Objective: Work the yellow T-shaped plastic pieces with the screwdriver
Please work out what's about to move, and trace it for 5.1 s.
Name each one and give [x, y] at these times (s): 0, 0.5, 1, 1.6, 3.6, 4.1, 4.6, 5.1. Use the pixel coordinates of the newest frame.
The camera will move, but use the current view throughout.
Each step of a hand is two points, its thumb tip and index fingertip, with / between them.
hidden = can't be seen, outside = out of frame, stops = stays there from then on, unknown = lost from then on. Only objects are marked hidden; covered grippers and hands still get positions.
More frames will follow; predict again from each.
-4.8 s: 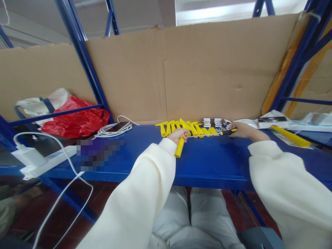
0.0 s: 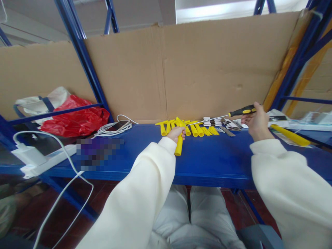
right hand: [253, 104]/[249, 108] [258, 100]/[247, 106] [256, 102]/[254, 105] [257, 103]/[252, 107] [250, 99]/[255, 109] [254, 101]/[255, 110] [250, 99]/[255, 110] [247, 100]/[251, 107]

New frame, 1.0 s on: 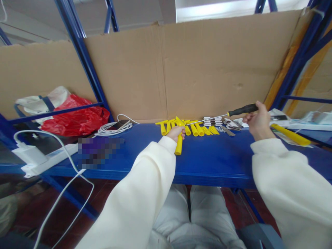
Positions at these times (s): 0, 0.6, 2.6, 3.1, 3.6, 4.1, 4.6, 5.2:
right hand: [256, 102]/[254, 105] [257, 102]/[252, 107] [250, 98]/[255, 109] [254, 101]/[256, 109] [250, 98]/[256, 109] stops

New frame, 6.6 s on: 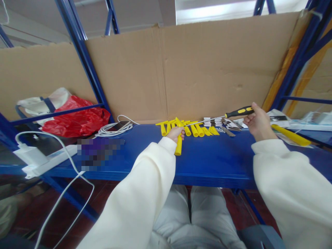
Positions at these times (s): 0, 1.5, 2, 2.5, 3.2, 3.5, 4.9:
black and yellow screwdriver: [227, 115] [232, 115] [223, 122] [204, 136] stops
left hand: [185, 130]/[183, 128] [186, 129]/[183, 126] [184, 129]/[183, 126] [184, 127]/[183, 125] [186, 132]/[189, 122] [187, 131]/[191, 123] [189, 133]/[193, 124]
right hand: [249, 100]/[255, 109] [254, 102]/[259, 108] [241, 109]/[248, 111] [214, 131]/[219, 136] [223, 131]/[219, 130] [221, 132]/[217, 132] unknown

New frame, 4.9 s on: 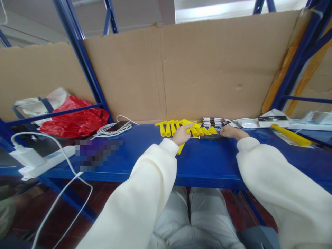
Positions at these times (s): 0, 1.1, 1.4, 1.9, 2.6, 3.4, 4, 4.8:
yellow T-shaped plastic piece: [182, 145] [182, 146] [183, 146] [184, 147] [184, 147] [194, 133] [196, 132] [197, 131]
left hand: [189, 133]/[193, 124] [189, 133]/[193, 125] [190, 135]/[195, 126] stops

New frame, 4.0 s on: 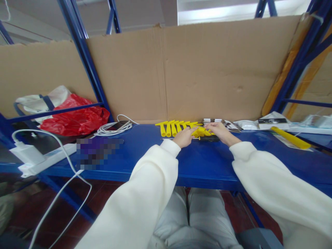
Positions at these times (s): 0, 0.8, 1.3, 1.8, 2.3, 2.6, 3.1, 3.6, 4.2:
yellow T-shaped plastic piece: [196, 133] [197, 132] [189, 128] [187, 137] [187, 138] [187, 139] [191, 140] stops
left hand: [192, 136]/[197, 129] [189, 136]/[198, 128] [191, 130]/[193, 118] [194, 132]/[193, 120] [196, 134]/[194, 122] [195, 134]/[194, 122] [198, 136]/[197, 124] stops
right hand: [204, 127]/[204, 129] [202, 124]/[204, 129] [222, 128]/[222, 130] [224, 132]/[224, 135] [224, 132]/[223, 135] [224, 131]/[223, 133] [209, 121]/[208, 123] [204, 123]/[204, 125] [203, 125]/[202, 126]

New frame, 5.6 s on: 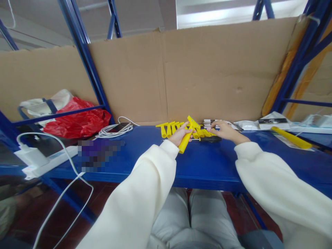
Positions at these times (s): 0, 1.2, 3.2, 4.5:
black and yellow screwdriver: [203, 139] [214, 122] hidden [236, 115]
right hand: [205, 129]/[207, 126] [222, 111]/[226, 115] unknown

